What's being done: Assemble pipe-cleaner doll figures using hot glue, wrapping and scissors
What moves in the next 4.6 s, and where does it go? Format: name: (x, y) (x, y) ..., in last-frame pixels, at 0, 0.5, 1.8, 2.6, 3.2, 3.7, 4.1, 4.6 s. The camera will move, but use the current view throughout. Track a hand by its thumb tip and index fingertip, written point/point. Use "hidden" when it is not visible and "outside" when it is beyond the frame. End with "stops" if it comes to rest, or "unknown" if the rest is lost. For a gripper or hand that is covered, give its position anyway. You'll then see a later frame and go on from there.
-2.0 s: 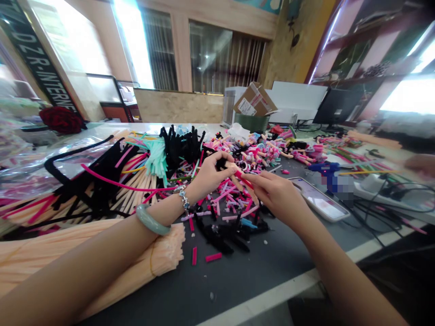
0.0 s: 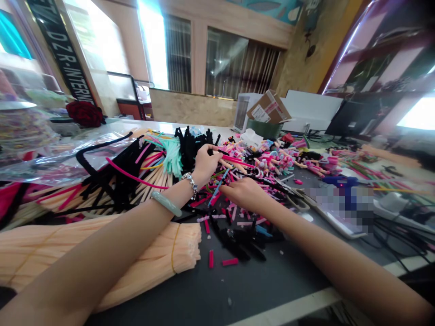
pipe-cleaner doll with black hair and pink dress: (227, 158) (231, 160) (256, 180) (250, 178) (255, 183) stops
short hot-pink pipe cleaner: hidden (243, 188) (259, 173) (270, 170) (269, 177) (268, 181) (266, 181) (266, 185)
left hand: (222, 155)/(219, 150) (227, 156)/(224, 152) (260, 172)/(257, 173) (248, 165)/(247, 169) (257, 171)/(254, 175) (257, 171)/(252, 174) (253, 179)/(248, 172) (254, 182)/(249, 174)
right hand: (227, 192)/(225, 194) (251, 190)/(247, 190) (263, 176)/(260, 174) (291, 179)/(291, 181) (283, 179)/(281, 178) (281, 185)/(274, 185) (281, 187)/(274, 186) (279, 190)/(267, 185)

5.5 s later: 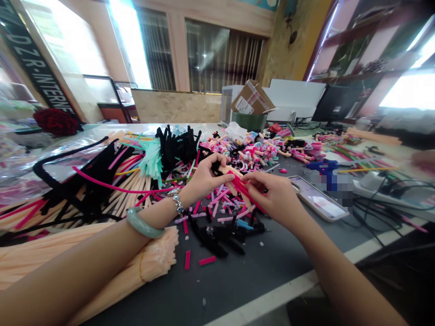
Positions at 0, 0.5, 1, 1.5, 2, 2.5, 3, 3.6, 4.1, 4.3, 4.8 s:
pipe-cleaner doll with black hair and pink dress: (233, 178) (234, 180) (233, 180) (212, 158) (205, 156) (211, 168) (223, 172) stops
short hot-pink pipe cleaner: hidden hidden hidden hidden hidden (210, 187) (231, 164) (231, 164) (235, 161) (235, 167) (237, 169)
left hand: (235, 176)/(224, 168) (233, 173)/(223, 169) (231, 173)/(222, 169) (210, 152)/(200, 152) (201, 151)/(192, 150) (211, 159)/(205, 159) (219, 157)/(219, 166) (223, 161)/(219, 168) (221, 158)/(218, 164) (224, 163)/(222, 167) (223, 161)/(220, 164)
right hand: (250, 186)/(242, 183) (248, 187)/(239, 184) (246, 187)/(237, 184) (233, 191)/(230, 191) unknown

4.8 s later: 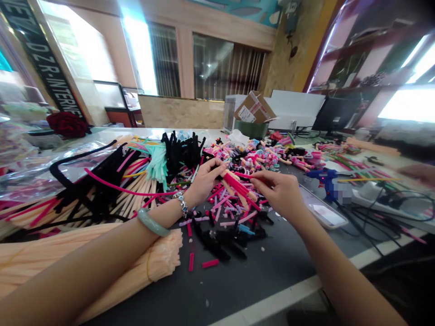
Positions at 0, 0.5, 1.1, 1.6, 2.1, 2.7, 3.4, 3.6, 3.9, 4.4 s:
pipe-cleaner doll with black hair and pink dress: (230, 178) (236, 182) (237, 183) (238, 184) (238, 184) (238, 184) (238, 185) (240, 186) (243, 188) (245, 189)
short hot-pink pipe cleaner: (241, 176) (247, 179) (246, 185) (247, 190) hidden hidden hidden hidden hidden hidden
left hand: (228, 167)/(224, 170) (241, 185)/(229, 176) (243, 186)/(228, 178) (244, 187)/(226, 179) (243, 185)/(226, 178) (244, 186)/(227, 178) (244, 186)/(227, 180) (245, 187)/(230, 181) (247, 188)/(238, 180) (249, 193)/(240, 180)
right hand: (254, 180)/(250, 181) (258, 181)/(254, 182) (254, 189)/(247, 184) (252, 190)/(242, 186) (253, 190)/(240, 184) (253, 191)/(243, 192) (247, 195)/(245, 194) (243, 198)/(247, 195) (242, 197)/(245, 190) (244, 196)/(249, 197)

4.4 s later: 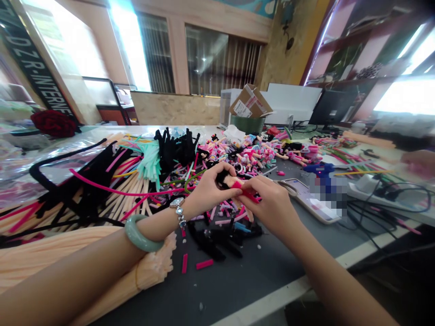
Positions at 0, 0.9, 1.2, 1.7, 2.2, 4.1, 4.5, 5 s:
pipe-cleaner doll with black hair and pink dress: (239, 187) (238, 188) (237, 189) (237, 189) (236, 190) hidden (206, 155) (211, 160)
short hot-pink pipe cleaner: hidden hidden hidden hidden hidden hidden (244, 175) (265, 219)
left hand: (243, 190)/(234, 177) (235, 183)/(231, 176) stops
right hand: (238, 193)/(243, 195) (241, 195)/(242, 197) (240, 196)/(242, 197) (238, 197)/(242, 198) (238, 193)/(235, 195) (223, 182)/(220, 183) (251, 172)/(250, 175) (284, 228)/(282, 227)

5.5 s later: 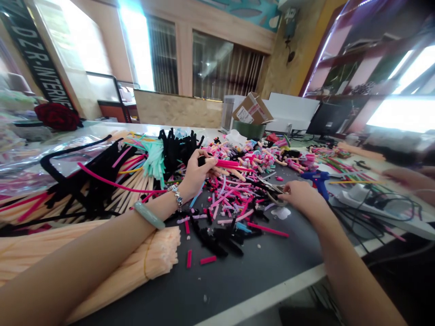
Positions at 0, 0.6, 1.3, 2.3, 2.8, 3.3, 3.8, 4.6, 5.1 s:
metal scissors with beige handles: (275, 192) (273, 189) (287, 169) hidden (333, 196) (324, 191) (325, 184) (321, 182) (330, 176)
left hand: (218, 160)/(209, 157) (222, 163)/(217, 159) (221, 164)/(216, 160) (223, 166)/(217, 161) (222, 166)/(218, 162) (223, 166)/(217, 162) (222, 167)/(217, 160) (213, 159)/(211, 154) (211, 158)/(212, 151)
right hand: (280, 196)/(285, 197) (276, 195)/(280, 190) (296, 175)/(292, 174) unknown

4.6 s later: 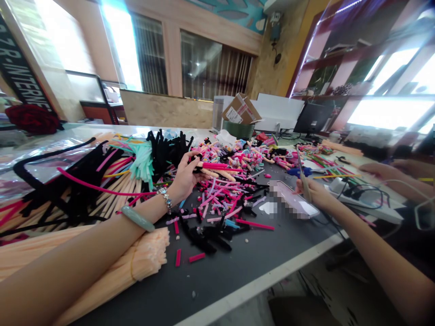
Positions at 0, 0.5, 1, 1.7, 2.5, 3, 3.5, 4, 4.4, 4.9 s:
pipe-cleaner doll with black hair and pink dress: (212, 168) (211, 170) (211, 166) (213, 163) (212, 157) (214, 160) (210, 157) (217, 158) (225, 165) (232, 167)
metal scissors with beige handles: (303, 177) (310, 172) (308, 178) (306, 187) (305, 177) (303, 183) (297, 179) (289, 173) (272, 177) (261, 164)
left hand: (201, 159)/(199, 154) (198, 159)/(199, 151) (208, 163)/(186, 138) (209, 168)/(193, 143) (210, 170)/(193, 148) (211, 172)/(206, 154) (203, 164)/(206, 161) (205, 164)/(208, 163) (211, 167)/(219, 169) (218, 171)/(231, 172)

